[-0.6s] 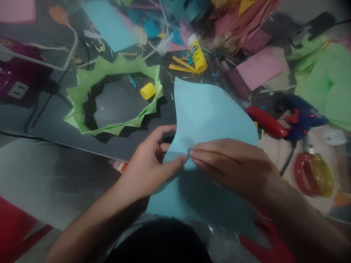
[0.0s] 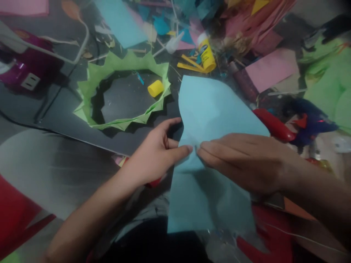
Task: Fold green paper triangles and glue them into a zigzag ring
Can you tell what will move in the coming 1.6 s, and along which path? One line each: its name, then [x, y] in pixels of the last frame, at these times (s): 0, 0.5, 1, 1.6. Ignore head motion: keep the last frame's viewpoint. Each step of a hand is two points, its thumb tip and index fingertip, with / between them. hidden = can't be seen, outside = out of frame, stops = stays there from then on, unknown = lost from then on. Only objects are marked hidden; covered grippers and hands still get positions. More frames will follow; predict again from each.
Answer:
light blue paper sheet: [213, 139] [206, 149] [209, 158] [207, 164]
right hand: [209, 157]/[197, 159] [207, 153]/[201, 154] [206, 155]/[199, 158] [206, 147]/[206, 158]

